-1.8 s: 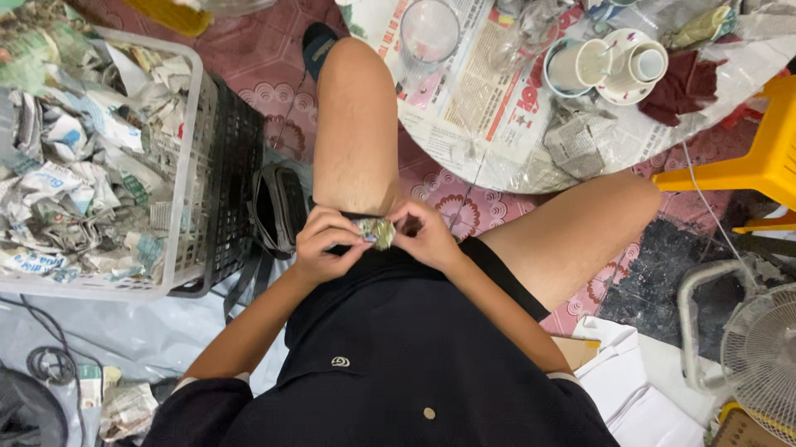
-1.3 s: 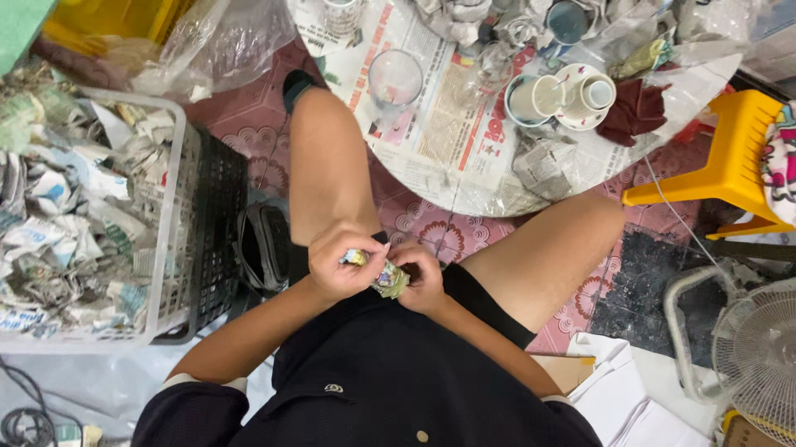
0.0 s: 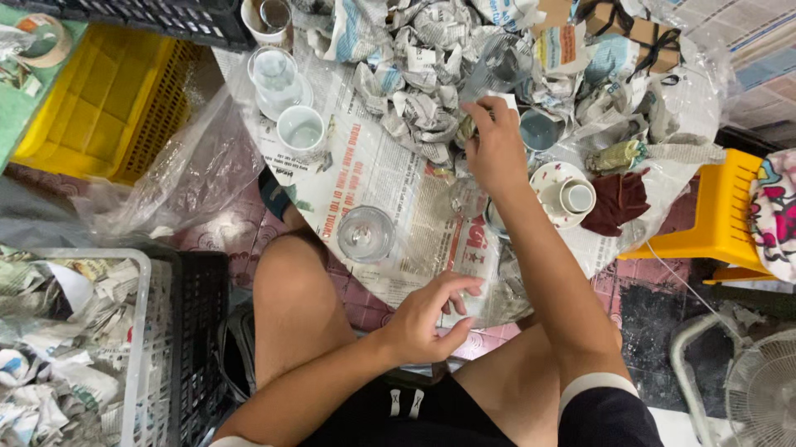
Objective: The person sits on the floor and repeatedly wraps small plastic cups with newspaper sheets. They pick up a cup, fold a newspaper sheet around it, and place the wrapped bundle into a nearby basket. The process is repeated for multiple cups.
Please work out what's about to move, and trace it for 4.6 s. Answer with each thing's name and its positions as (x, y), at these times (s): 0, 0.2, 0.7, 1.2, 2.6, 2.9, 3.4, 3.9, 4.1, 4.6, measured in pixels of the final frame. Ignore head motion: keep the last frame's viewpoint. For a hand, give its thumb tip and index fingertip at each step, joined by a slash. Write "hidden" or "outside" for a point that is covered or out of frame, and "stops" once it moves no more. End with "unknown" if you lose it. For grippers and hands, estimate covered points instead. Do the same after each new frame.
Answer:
newspaper sheet with blue patch: hidden hidden hidden hidden hidden (123, 427) outside (139, 435) (267, 366) (419, 321)
left hand: (469, 323)/(477, 281) (470, 323)/(481, 286) (477, 326)/(493, 292) (479, 324)/(497, 293) (67, 440)/(61, 425) (87, 427)/(87, 415) outside outside/(52, 444) (223, 360)/(208, 343) (420, 347)/(418, 307)
right hand: (474, 141)/(466, 107) (475, 134)/(467, 102) (467, 134)/(460, 106) (474, 136)/(475, 109) outside outside (163, 440)/(142, 436) (187, 430)/(167, 409) (292, 371)/(287, 361) (426, 319)/(436, 323)

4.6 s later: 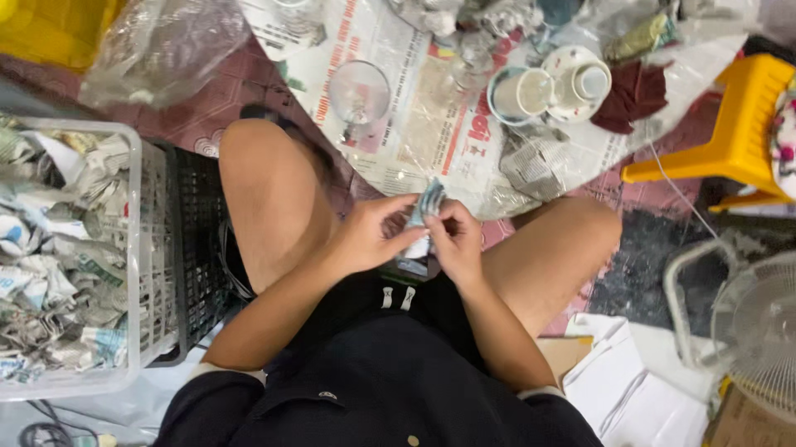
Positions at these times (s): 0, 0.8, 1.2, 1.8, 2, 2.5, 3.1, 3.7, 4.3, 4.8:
newspaper sheet with blue patch: (423, 219) (419, 218) (415, 227) (418, 213) (426, 212) (456, 193) (434, 184) (313, 291) (290, 225) (318, 264)
left hand: (422, 234)/(421, 197) (400, 247)/(408, 202) (408, 264)/(416, 217) (379, 196)/(364, 168) (398, 219)/(397, 195) (390, 201)/(389, 169) (325, 180)/(326, 179) (209, 332)/(213, 323) (356, 282)/(366, 244) (364, 241)/(380, 231)
right hand: (430, 219)/(439, 224) (445, 205)/(450, 219) (431, 206)/(432, 223) (481, 190)/(454, 186) (482, 195)/(447, 182) (538, 180)/(505, 153) (554, 177)/(534, 161) (375, 231)/(380, 192) (290, 162)/(248, 131) (501, 121)/(512, 93)

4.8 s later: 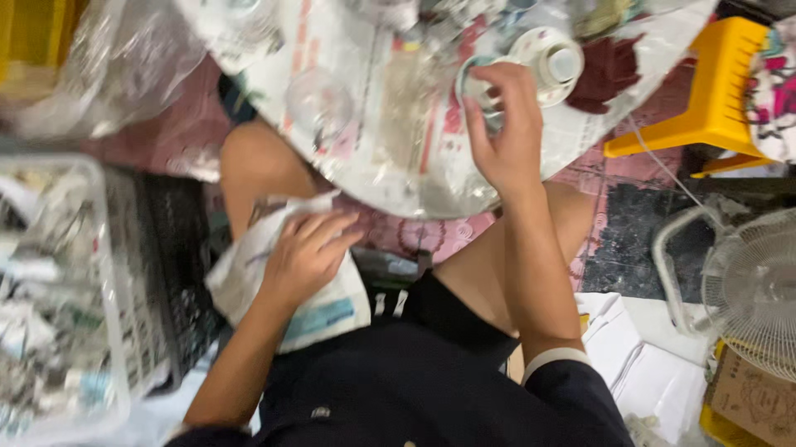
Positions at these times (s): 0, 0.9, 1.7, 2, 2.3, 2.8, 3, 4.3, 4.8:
newspaper sheet with blue patch: (292, 276) (305, 277) (267, 273) (259, 284) (262, 284) (258, 288) (261, 283) (262, 280) (270, 287)
small clear glass cup: hidden hidden (243, 199) (235, 198) (224, 206) (232, 210) (238, 207) hidden hidden
left hand: (339, 246)/(354, 234) (332, 241)/(347, 237) (313, 261)/(296, 226) (219, 240)/(197, 222) (222, 220)/(205, 189) (234, 230)/(210, 213) (234, 230)/(214, 210) (239, 234)/(229, 221) (252, 248)/(247, 222)
right hand: (468, 109)/(477, 78) (503, 108)/(520, 69) (252, 210)/(249, 184) (252, 204)/(256, 186) (251, 209)/(238, 200) (257, 215)/(262, 185) (258, 214)/(264, 176) (291, 233)/(297, 229) (294, 242)/(287, 222)

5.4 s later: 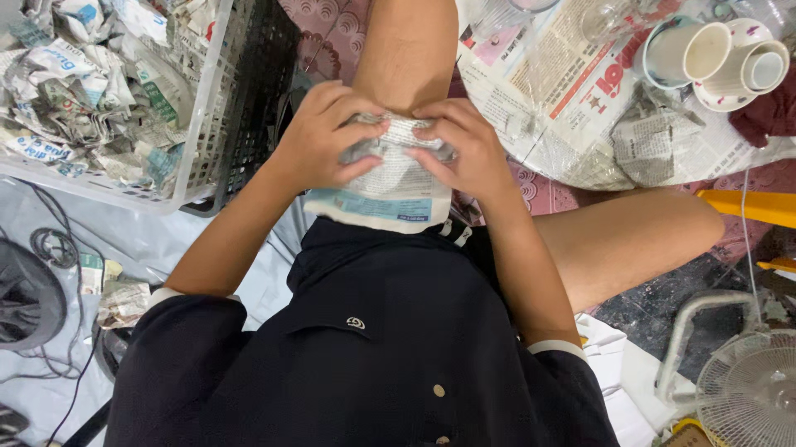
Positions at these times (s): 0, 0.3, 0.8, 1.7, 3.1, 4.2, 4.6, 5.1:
newspaper sheet with blue patch: (383, 174) (390, 172) (379, 186) (364, 189) (385, 187) (431, 184) (432, 156) (448, 188)
left hand: (373, 152)/(379, 129) (371, 148)/(388, 121) (365, 167)/(371, 158) (357, 196)/(359, 182) (376, 206)/(382, 177) (426, 198)/(442, 165) (426, 176)/(438, 139) (439, 198)/(457, 168)
right hand: (414, 147)/(422, 133) (409, 154)/(407, 112) (402, 171)/(389, 144) (378, 193)/(370, 160) (407, 193)/(412, 179) (448, 195)/(450, 180) (454, 193)/(461, 170) (450, 198)/(473, 175)

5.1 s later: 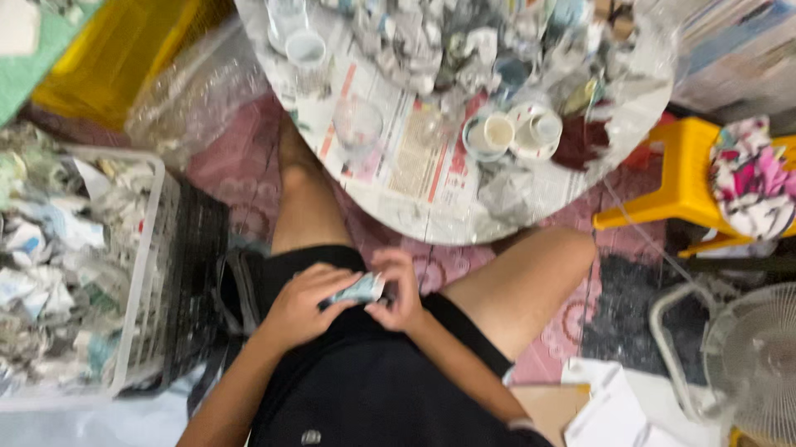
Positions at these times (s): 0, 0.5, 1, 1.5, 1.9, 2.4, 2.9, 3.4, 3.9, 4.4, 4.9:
newspaper sheet with blue patch: (357, 291) (363, 281) (372, 272) (435, 230) (482, 140) outside (489, 32) outside hidden hidden hidden
left hand: (354, 301)/(358, 273) (364, 292)/(368, 268) (363, 252)/(364, 250) (439, 207)/(462, 217) (471, 172)/(477, 137) (477, 205)/(481, 156) (465, 203)/(476, 159) (439, 200)/(446, 178) (325, 230)/(314, 200) (159, 328)/(142, 313) (82, 318)/(79, 314)
right hand: (365, 298)/(376, 273) (383, 258)/(374, 261) (390, 289)/(390, 262) (440, 259)/(460, 239) (501, 161)/(512, 143) outside (501, 25)/(503, 13) (492, 17)/outside (369, 189)/(353, 143) (190, 385)/(156, 387) (212, 354)/(193, 327)

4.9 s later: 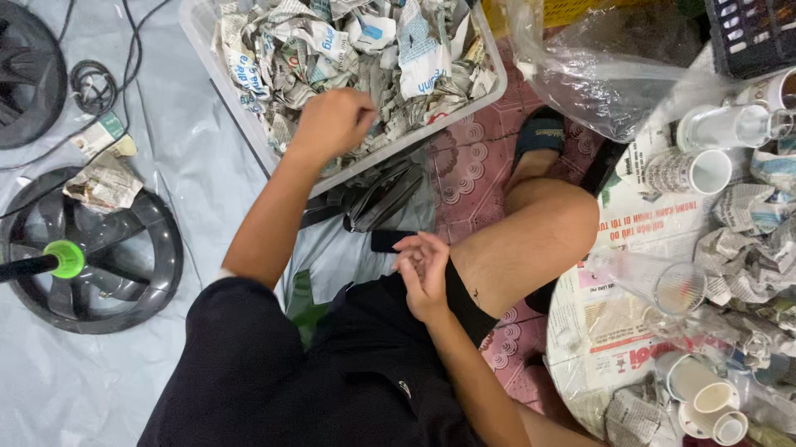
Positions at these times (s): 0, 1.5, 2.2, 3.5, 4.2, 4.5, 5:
newspaper sheet with black headline: hidden (354, 66) (560, 345) (576, 357) (562, 369) (540, 372) (520, 332)
left hand: (368, 117)/(370, 111) (332, 50)/(331, 54) (610, 335)/(622, 333) (587, 348)/(592, 335) (591, 334)/(593, 332) (583, 330)/(584, 327) (543, 279)/(538, 275)
right hand: (401, 263)/(420, 236) (394, 254)/(391, 241) (534, 351)/(530, 342) (581, 380)/(568, 365) (583, 406)/(572, 387) (558, 415)/(545, 412) (556, 383)/(544, 378)

